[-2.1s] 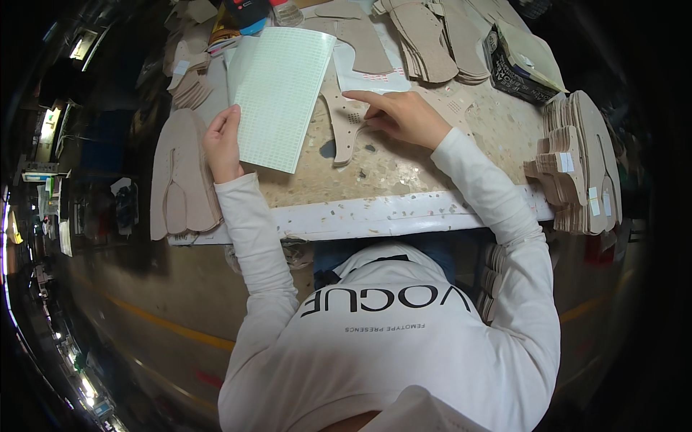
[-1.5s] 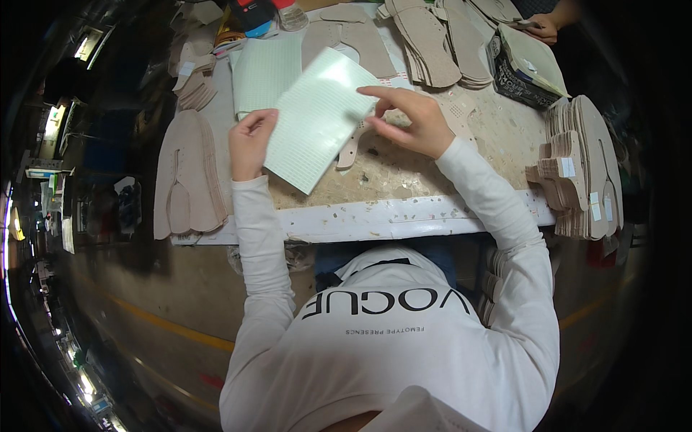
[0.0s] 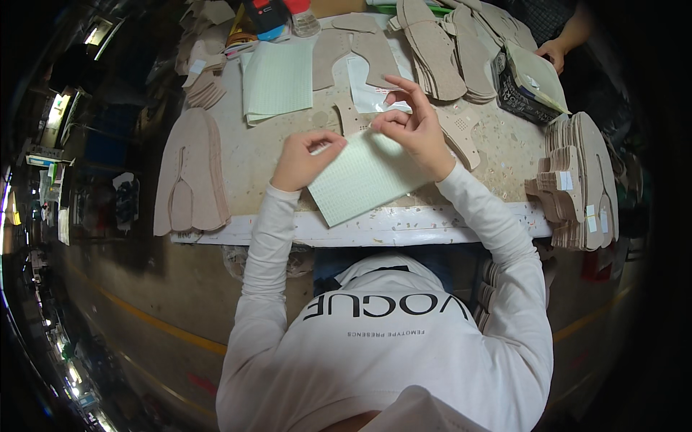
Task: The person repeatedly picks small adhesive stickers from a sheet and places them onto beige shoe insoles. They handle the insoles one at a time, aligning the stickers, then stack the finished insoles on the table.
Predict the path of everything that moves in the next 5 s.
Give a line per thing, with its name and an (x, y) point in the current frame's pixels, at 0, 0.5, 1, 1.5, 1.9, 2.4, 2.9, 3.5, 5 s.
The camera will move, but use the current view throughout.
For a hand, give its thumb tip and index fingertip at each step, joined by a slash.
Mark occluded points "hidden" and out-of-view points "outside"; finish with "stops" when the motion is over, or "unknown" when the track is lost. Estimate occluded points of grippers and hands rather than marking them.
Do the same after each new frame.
pale green sticker sheet: (368, 175) (286, 109) stops
stack of beige perforated T-shaped pieces: (355, 120) (355, 120) (370, 130) (370, 130) (374, 129) (375, 129) (379, 128) (372, 128) (423, 135)
left hand: (340, 145)/(341, 145) (334, 122)/(321, 87) (366, 138)/(362, 107) (369, 136)/(365, 116) (371, 135)/(366, 116) (365, 134)/(367, 118) (369, 141)/(368, 120) (370, 137)/(365, 100) (404, 142)/(401, 124)
right hand: (379, 121)/(384, 80) (388, 123)/(391, 116) (389, 119)/(391, 115) (386, 130)/(377, 94) (391, 121)/(378, 84) (392, 127)/(379, 80) (393, 123)/(383, 78) (377, 109)/(369, 114) (429, 125)/(445, 112)

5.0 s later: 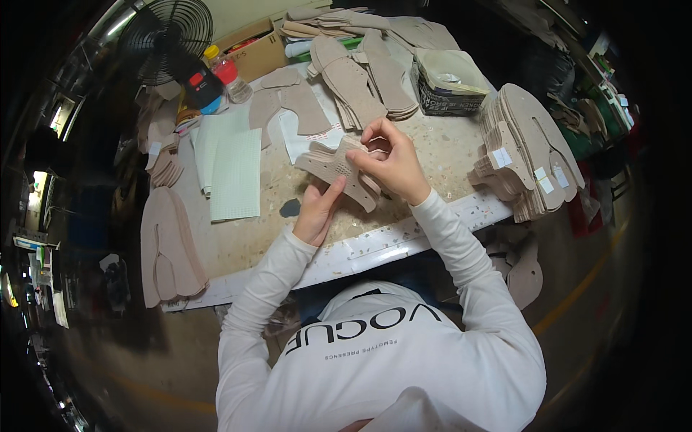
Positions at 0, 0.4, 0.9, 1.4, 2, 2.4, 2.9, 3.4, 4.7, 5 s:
pale green sticker sheet: (236, 175) (236, 175) (236, 175) (236, 175) (236, 175) (252, 103) (284, 107) (293, 107) stops
stack of beige perforated T-shaped pieces: (341, 170) (337, 178) (345, 183) (164, 199) (208, 217) (204, 227) (206, 233) (203, 213) (190, 184) (190, 184)
left hand: (338, 178)/(336, 163) (344, 199)/(327, 172) (350, 208)/(334, 178) (155, 193)/(167, 187) (192, 213)/(208, 206) (199, 228)/(210, 219) (200, 240)/(203, 228) (199, 219)/(198, 206) (167, 294)/(178, 294) (165, 281)/(171, 282)
right hand: (354, 157)/(367, 139) (351, 190)/(354, 143) (358, 199)/(350, 175) (340, 215)/(321, 196) (253, 173)/(249, 163) (286, 117)/(275, 96) (290, 124)/(279, 106) (235, 189)/(236, 164) (251, 191)/(240, 189) (251, 190)/(239, 188)

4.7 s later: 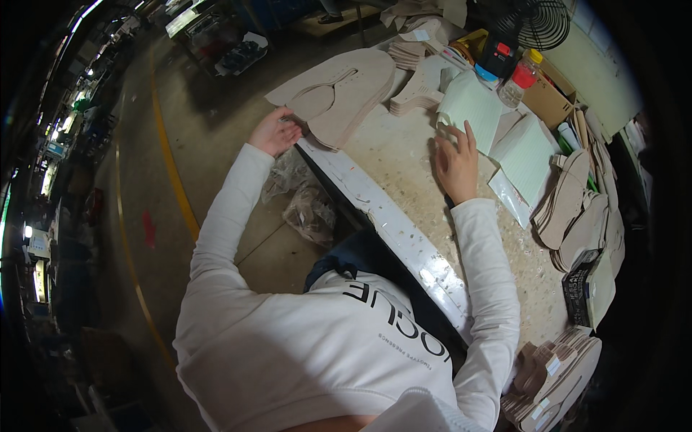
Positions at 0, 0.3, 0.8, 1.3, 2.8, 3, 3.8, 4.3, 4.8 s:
pale green sticker sheet: (472, 109) (472, 109) (472, 109) (472, 109) (453, 215) (459, 227) (463, 234) (458, 239) (456, 237)
stack of beige oval pieces: (311, 102) (314, 101) (416, 126) (472, 196) (518, 204) stops
left hand: (290, 110)/(294, 120) (302, 102)/(302, 108) (390, 123)/(391, 106) (452, 204)/(466, 172) (434, 153)/(439, 158) (447, 164)/(454, 161) (473, 208)/(470, 206) (476, 214)/(469, 212) (476, 222)/(472, 217)
right hand: (442, 151)/(439, 140) (442, 152)/(439, 139) (447, 160)/(457, 128) (463, 215)/(500, 180) (496, 230)/(501, 202) (493, 226)/(494, 213) (502, 226)/(503, 219) (495, 228)/(500, 225) (489, 230)/(501, 208)

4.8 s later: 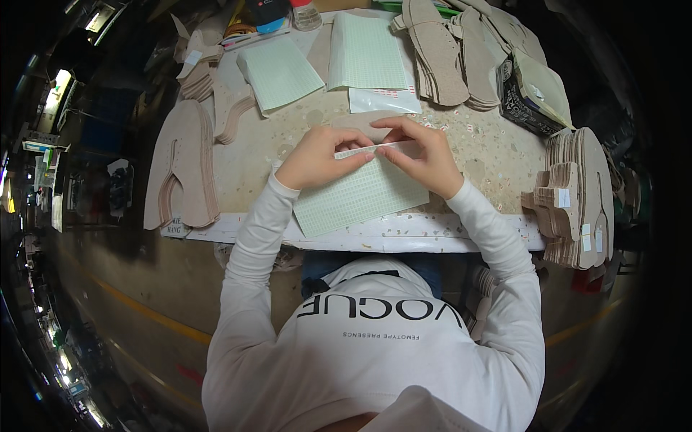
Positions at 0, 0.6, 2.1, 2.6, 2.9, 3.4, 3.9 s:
pale green sticker sheet: (360, 191) (361, 200) (365, 196) (365, 201) (366, 202) (384, 208) (379, 203)
stack of beige oval pieces: (360, 121) (360, 121) (360, 121) (360, 121) (360, 121) (360, 121) (376, 139)
left hand: (368, 157)/(364, 154) (359, 152)/(368, 152) (362, 157)/(362, 161) (363, 161)/(364, 163) (362, 163)/(364, 163) (354, 172)/(352, 162) (368, 153)/(370, 114)
right hand: (385, 152)/(376, 124) (385, 155)/(367, 136) (388, 150)/(382, 111) (391, 146)/(390, 103) (385, 160)/(361, 132) (409, 122)/(402, 102) (391, 126)/(395, 121)

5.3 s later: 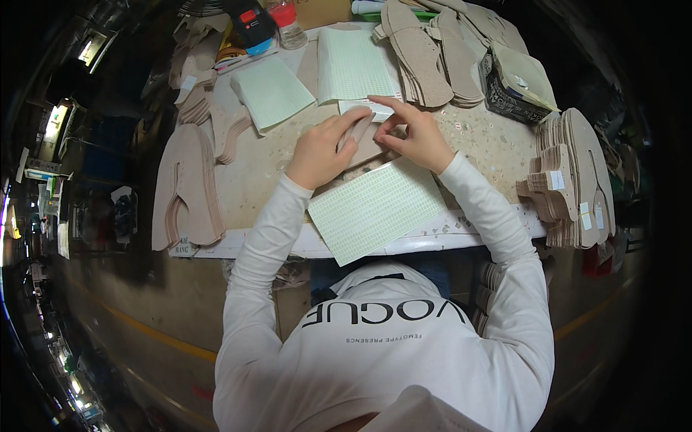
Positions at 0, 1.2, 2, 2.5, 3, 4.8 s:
left hand: (352, 138)/(367, 114) (366, 147)/(366, 124) (367, 150)/(369, 125) (365, 153)/(372, 133) (362, 149)/(363, 113) (349, 178)/(347, 178)
right hand: (384, 136)/(370, 99) (388, 131)/(375, 92) (395, 123)/(371, 78) (394, 119)/(378, 86) (382, 107)/(368, 110) (371, 174)/(359, 160)

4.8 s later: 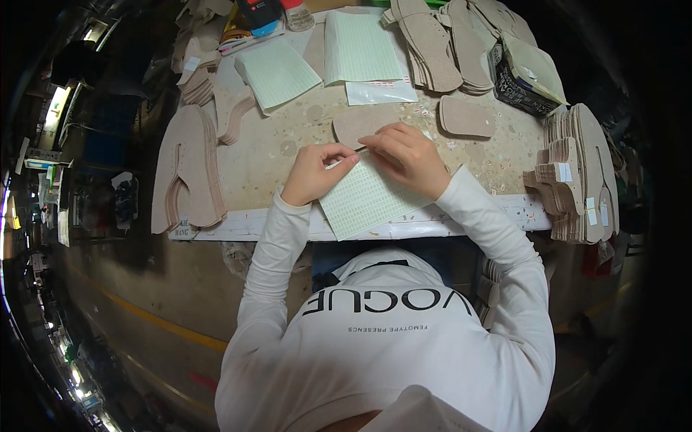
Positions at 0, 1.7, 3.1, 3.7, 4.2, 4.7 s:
pale green sticker sheet: (371, 192) (280, 55) (359, 51) stops
stack of beige oval pieces: (362, 125) (362, 125) (376, 124) stops
left hand: (355, 160)/(353, 160) (263, 66)/(253, 48) (379, 132)/(375, 107) (375, 133)/(377, 111) (371, 131)/(378, 112) (375, 137)/(376, 116)
right hand: (378, 156)/(366, 141) (423, 67)/(418, 49) (399, 112)/(392, 94) (391, 120)/(380, 86) (393, 119)/(370, 82) (391, 116)/(378, 84)

